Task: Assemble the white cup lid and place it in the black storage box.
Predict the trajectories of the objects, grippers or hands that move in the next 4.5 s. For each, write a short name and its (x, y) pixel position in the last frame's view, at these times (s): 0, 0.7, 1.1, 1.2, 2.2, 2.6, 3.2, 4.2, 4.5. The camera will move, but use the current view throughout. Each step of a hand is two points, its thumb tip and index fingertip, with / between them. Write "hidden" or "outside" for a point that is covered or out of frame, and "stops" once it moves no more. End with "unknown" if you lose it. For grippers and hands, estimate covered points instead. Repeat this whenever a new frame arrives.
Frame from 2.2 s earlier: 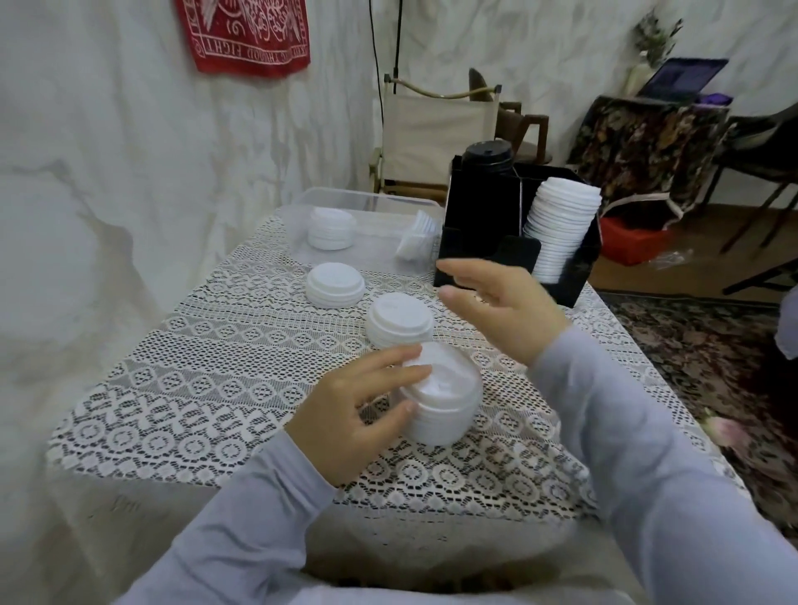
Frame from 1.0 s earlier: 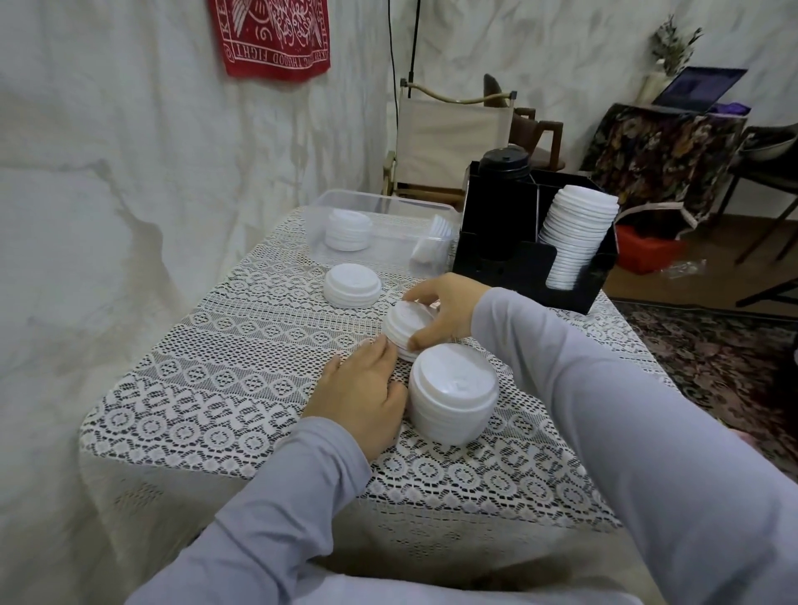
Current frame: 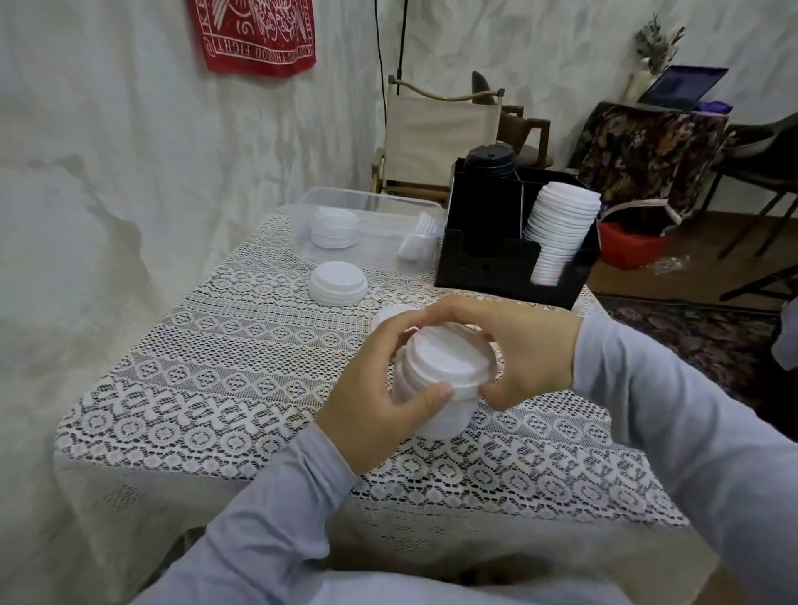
white cup lid: (448, 354) (443, 361) (444, 361) (444, 361) (443, 360) (443, 327) (486, 295) (499, 372) (499, 372)
white cup lid: (443, 367) (438, 373) (439, 373) (439, 373) (438, 372) (435, 340) (429, 329) (456, 347) (442, 366)
left hand: (461, 385)/(441, 313) (452, 407)/(424, 322) (452, 409)/(426, 320) (449, 404)/(424, 320) (449, 405)/(425, 323) (428, 376)/(435, 367) (418, 376)/(423, 361) (418, 365)/(411, 294) (442, 394)/(440, 336)
right hand: (481, 400)/(415, 321) (443, 408)/(429, 336) (445, 398)/(429, 335) (444, 398)/(427, 335) (442, 393)/(428, 335) (430, 368)/(435, 294) (473, 317)/(477, 256) (443, 378)/(445, 312) (436, 388)/(424, 326)

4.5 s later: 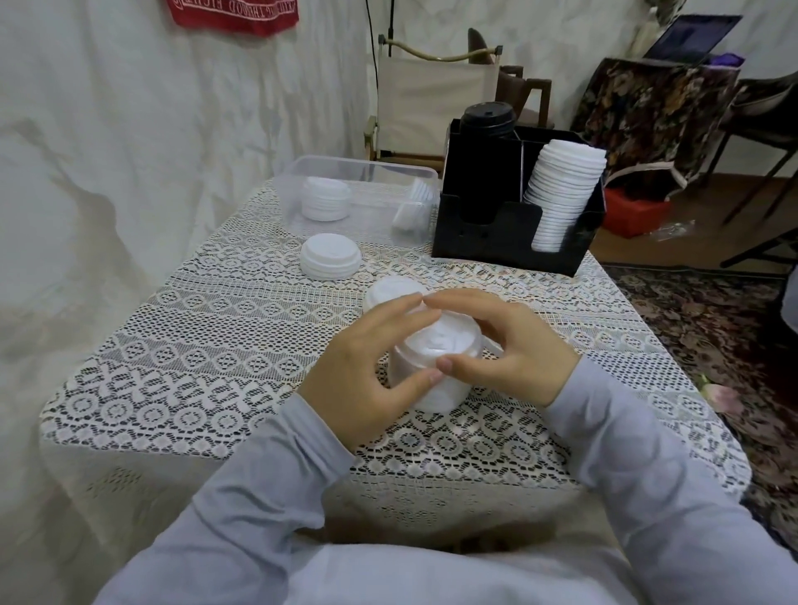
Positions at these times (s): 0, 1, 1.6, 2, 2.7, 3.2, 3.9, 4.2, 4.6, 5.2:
tall stack of white cup lids: (433, 378) (437, 379) (436, 374) (436, 374) (435, 376) (439, 377) (433, 362) stops
white cup lid: (491, 346) (491, 346) (516, 328) (461, 300) (440, 330) (445, 338) stops
white cup lid: (394, 293) (394, 293) (394, 293) (394, 293) (394, 293) (394, 293) (394, 293) (373, 290) (357, 254) (365, 267)
left hand: (439, 365)/(436, 306) (440, 379)/(436, 324) (418, 343)/(417, 288) (438, 325)/(442, 300) (447, 372)/(418, 297) (434, 357)/(434, 319) (369, 307)/(365, 271) (364, 321)/(351, 274) (353, 279)/(358, 265) (364, 284)/(367, 268)
right hand: (433, 359)/(418, 296) (443, 367)/(437, 308) (496, 356)/(513, 288) (455, 344)/(455, 264) (459, 369)/(422, 311) (455, 369)/(420, 313) (396, 285)/(398, 257) (375, 327)/(380, 281) (376, 299)/(352, 239) (380, 308)/(347, 253)

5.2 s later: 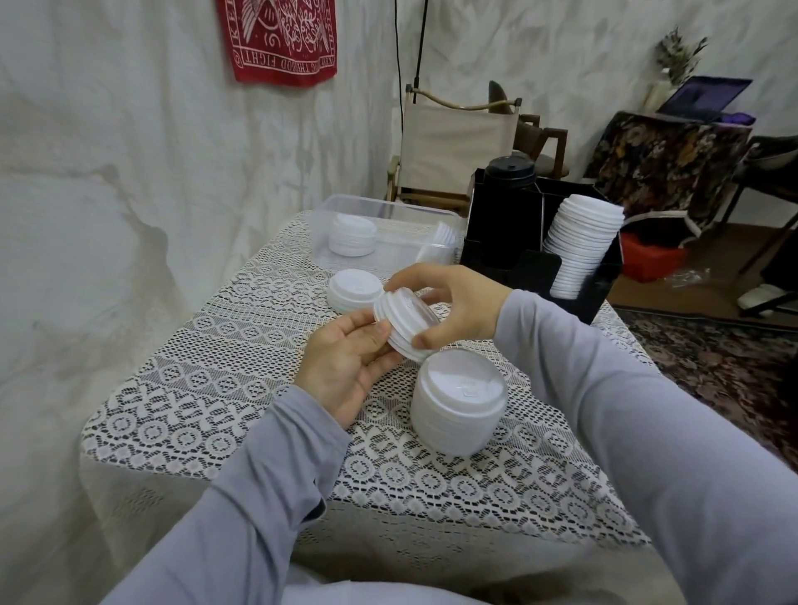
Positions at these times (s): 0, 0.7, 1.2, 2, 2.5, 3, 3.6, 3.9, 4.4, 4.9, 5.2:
tall stack of white cup lids: (458, 403) (458, 403) (458, 403) (460, 418) (463, 419) (462, 404) stops
white cup lid: (411, 321) (470, 311) (473, 321) (467, 375) (468, 381) (467, 377) (466, 377) (466, 377) (466, 377) (466, 377) hidden
white cup lid: (403, 328) (395, 343) (395, 343) (395, 343) (395, 343) (392, 342) (432, 287) (449, 306) (470, 315) (502, 299) (489, 341)
white cup lid: hidden hidden hidden hidden hidden (392, 359) (426, 309) (440, 321) (455, 331) (372, 323) (371, 351)
left hand: (392, 324)/(395, 309) (369, 318)/(365, 289) (444, 332)/(435, 288) (469, 403)/(441, 332) (462, 418)/(453, 351) (400, 375)/(382, 300) (454, 328)/(416, 235) (476, 353)/(436, 248) (475, 363)/(444, 281) (395, 337)/(359, 293) (388, 369)/(353, 318)
right hand: (407, 348)/(378, 294) (476, 360)/(446, 267) (468, 388)/(477, 279) (466, 425)/(469, 343) (480, 418)/(474, 355) (476, 417)/(472, 348) (418, 319)/(423, 245) (431, 346)/(425, 265) (460, 330)/(437, 279) (481, 329)/(486, 255) (473, 386)/(476, 293)

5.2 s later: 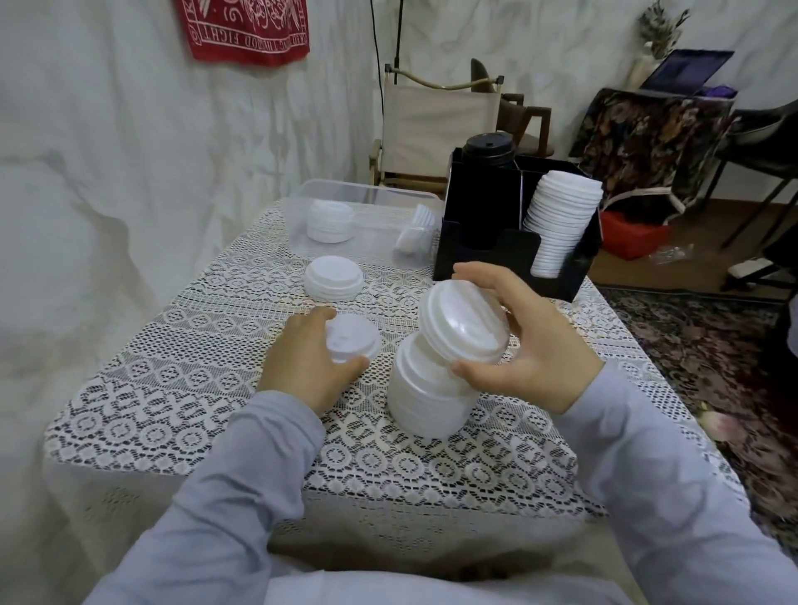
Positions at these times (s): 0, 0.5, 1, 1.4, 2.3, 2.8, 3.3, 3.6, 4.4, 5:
tall stack of white cup lids: (430, 393) (438, 402) (435, 397) (437, 397) (435, 381) (435, 381) (439, 388) (440, 386) (438, 384) (449, 371)
white cup lid: (463, 322) (445, 352) (445, 355) (444, 358) (441, 351) hidden hidden hidden hidden hidden
white cup lid: (348, 338) (341, 335) (341, 335) (341, 335) (347, 324) (465, 316) (444, 345) (448, 349) (442, 351) (456, 340)
left hand: (367, 355)/(330, 305) (452, 385)/(446, 321) (449, 396)/(439, 328) (444, 402)/(444, 341) (375, 344)/(339, 270) (514, 365)/(450, 273) (458, 384)/(427, 316) (455, 386)/(433, 327) (438, 429)/(432, 331) (430, 419)/(447, 323)
right hand: (447, 368)/(449, 273) (439, 391)/(418, 311) (443, 403)/(424, 329) (444, 405)/(425, 332) (461, 345)/(452, 305) (498, 315)/(483, 277) (477, 351)/(460, 311) (476, 358)/(458, 319) (444, 408)/(446, 325) (440, 428)/(461, 318)

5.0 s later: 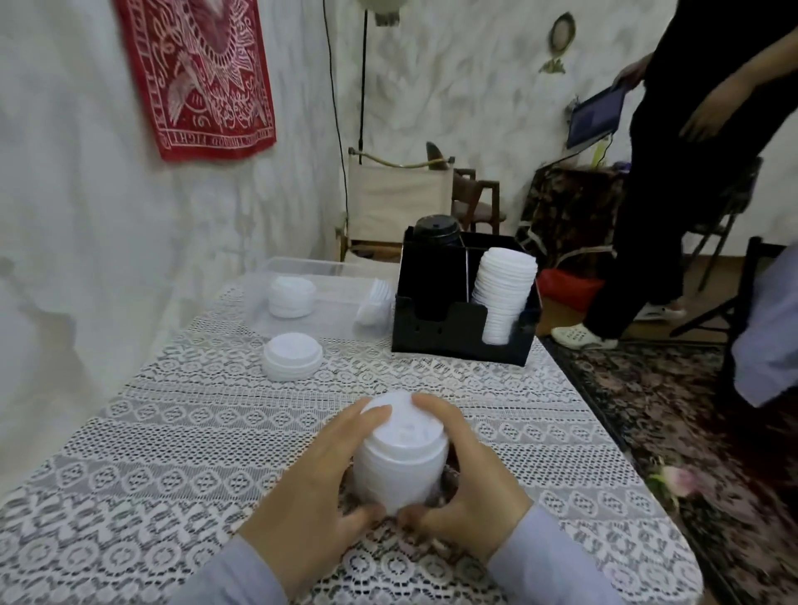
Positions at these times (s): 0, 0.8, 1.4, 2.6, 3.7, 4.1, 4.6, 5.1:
tall stack of white cup lids: (400, 454) (443, 266) (438, 267) (435, 270) (431, 293) (430, 301) stops
white cup lid: (403, 423) (446, 242) (439, 247) hidden hidden hidden hidden hidden
short stack of white cup lids: (292, 355) (292, 355) (292, 355) (292, 355) (292, 355) (292, 355) (293, 357) (331, 358)
left hand: (386, 505)/(394, 407) (439, 305)/(439, 228) (432, 300)/(430, 236) (424, 297)/(433, 258) (422, 305)/(431, 276) (402, 274)/(414, 239) (295, 379)/(285, 327) (337, 379)/(319, 320)
right hand: (396, 515)/(408, 400) (433, 306)/(450, 232) (424, 303)/(445, 237) (426, 297)/(442, 249) (431, 305)/(425, 275) (430, 295)/(428, 264) (293, 375)/(305, 336) (331, 377)/(338, 324)

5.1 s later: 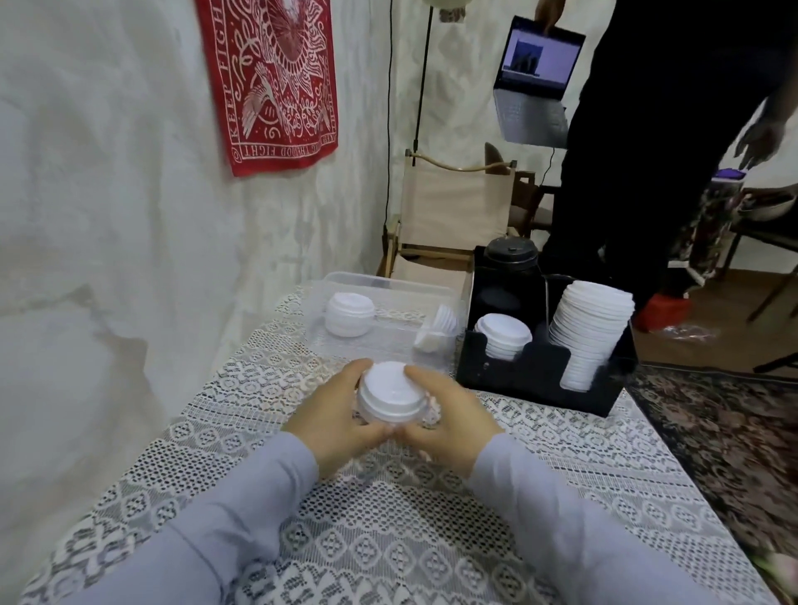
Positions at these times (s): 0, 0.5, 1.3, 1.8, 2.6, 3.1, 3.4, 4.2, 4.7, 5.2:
short stack of white cup lids: (393, 395) (470, 533) (464, 533) (459, 532) (464, 532) (466, 525) (462, 529) (465, 532) (467, 538) (463, 527)
left hand: (402, 427)/(384, 354) (482, 574)/(470, 469) (474, 573)/(442, 451) (472, 569)/(440, 451) (479, 574)/(441, 449) (489, 586)/(437, 449) (486, 591)/(437, 447) (425, 554)/(443, 537) (445, 508)/(465, 495) (436, 309)/(439, 297)
right hand: (394, 422)/(403, 360) (468, 579)/(475, 477) (466, 579)/(446, 489) (463, 576)/(456, 502) (468, 572)/(453, 482) (457, 574)/(458, 469) (450, 579)/(440, 484) (456, 578)/(441, 502) (456, 592)/(441, 462) (452, 386)/(445, 372)

